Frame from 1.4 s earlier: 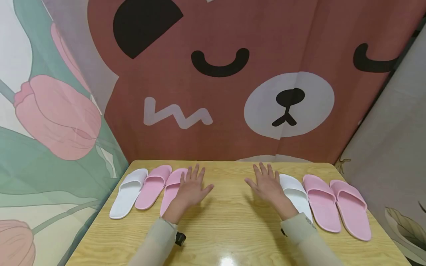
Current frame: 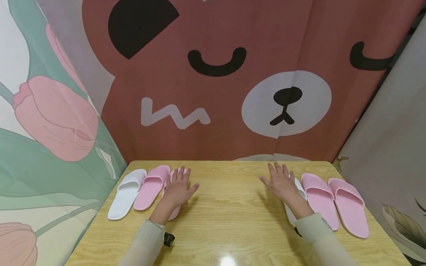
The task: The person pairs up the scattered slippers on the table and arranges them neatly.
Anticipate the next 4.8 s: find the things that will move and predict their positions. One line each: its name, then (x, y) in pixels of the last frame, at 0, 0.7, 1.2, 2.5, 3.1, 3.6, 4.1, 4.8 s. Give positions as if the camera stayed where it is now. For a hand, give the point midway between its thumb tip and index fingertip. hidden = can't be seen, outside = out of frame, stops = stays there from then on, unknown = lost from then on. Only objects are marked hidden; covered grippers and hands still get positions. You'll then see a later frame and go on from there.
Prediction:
left hand: (195, 177) (192, 177) (190, 177) stops
right hand: (266, 170) (273, 170) (279, 170) (301, 175) (304, 178) (309, 180) stops

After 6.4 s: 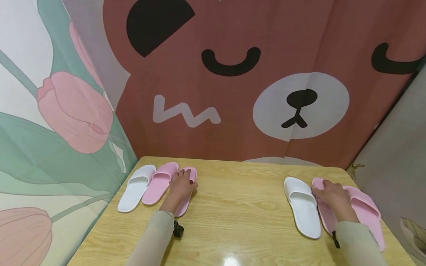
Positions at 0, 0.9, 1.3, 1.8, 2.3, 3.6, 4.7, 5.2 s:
pink slipper: (184, 192) (186, 189) (188, 187) (191, 185) (194, 185) (205, 183) (212, 183) (216, 183)
pink slipper: (329, 206) (328, 197) (323, 193) (312, 189) (302, 187) (278, 183) (262, 181) (256, 181)
left hand: (194, 176) (196, 173) (197, 171) (200, 170) (203, 169) (215, 167) (222, 167) (226, 167)
right hand: (322, 185) (321, 176) (315, 172) (305, 170) (295, 167) (273, 166) (257, 164) (253, 164)

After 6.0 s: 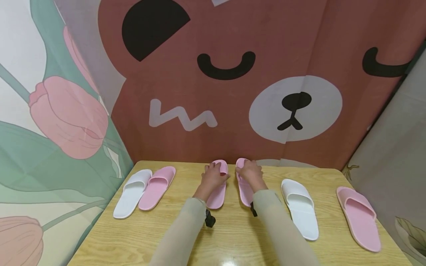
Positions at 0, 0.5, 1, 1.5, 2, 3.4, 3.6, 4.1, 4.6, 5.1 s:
left hand: (227, 170) (228, 170) (228, 171) (229, 173) (229, 173) (225, 169) (223, 168) (214, 167) (205, 167) (199, 167)
right hand: (243, 167) (240, 169) (238, 171) (236, 173) (237, 173) (238, 168) (241, 167) (247, 164) (252, 162) (261, 161)

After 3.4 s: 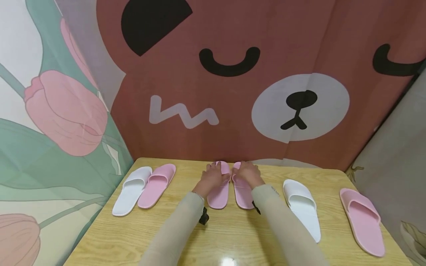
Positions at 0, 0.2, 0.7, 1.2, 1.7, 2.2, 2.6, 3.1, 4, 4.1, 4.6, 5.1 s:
left hand: (227, 168) (224, 167) (215, 166) (206, 166) (199, 166) (191, 167) (186, 167) (179, 168) (170, 171) (170, 172) (168, 173) (167, 175)
right hand: (239, 168) (243, 166) (249, 164) (254, 162) (263, 161) (276, 162) (286, 164) (298, 167) (315, 173) (316, 174) (328, 177) (340, 182)

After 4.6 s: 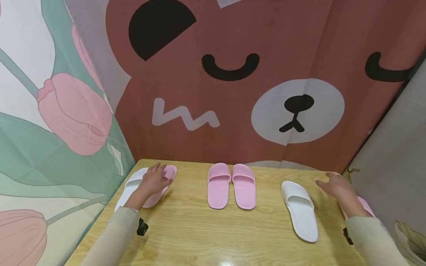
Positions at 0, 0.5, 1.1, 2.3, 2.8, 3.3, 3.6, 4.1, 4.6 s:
pink slipper: (361, 211) (361, 211) (361, 211) (361, 211) (361, 211) (349, 215) stops
right hand: (325, 178) (336, 182) (345, 189) (349, 198) (348, 196) stops

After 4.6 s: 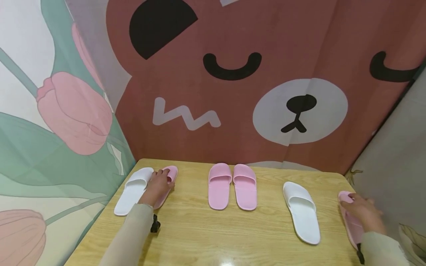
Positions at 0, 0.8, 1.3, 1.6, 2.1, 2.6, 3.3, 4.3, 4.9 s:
pink slipper: (163, 188) (163, 187) (163, 187) (162, 187) (165, 185) (166, 185) (167, 183) stops
pink slipper: (355, 222) (355, 221) (354, 221) (351, 217) (344, 212) (335, 205) (318, 196) (291, 189) (278, 186)
left hand: (172, 178) (172, 178) (172, 176) (172, 174) (174, 172) (175, 171) (176, 170) stops
right hand: (348, 196) (348, 198) (349, 197) (348, 192) (341, 187) (332, 181) (313, 172) (286, 165) (273, 163)

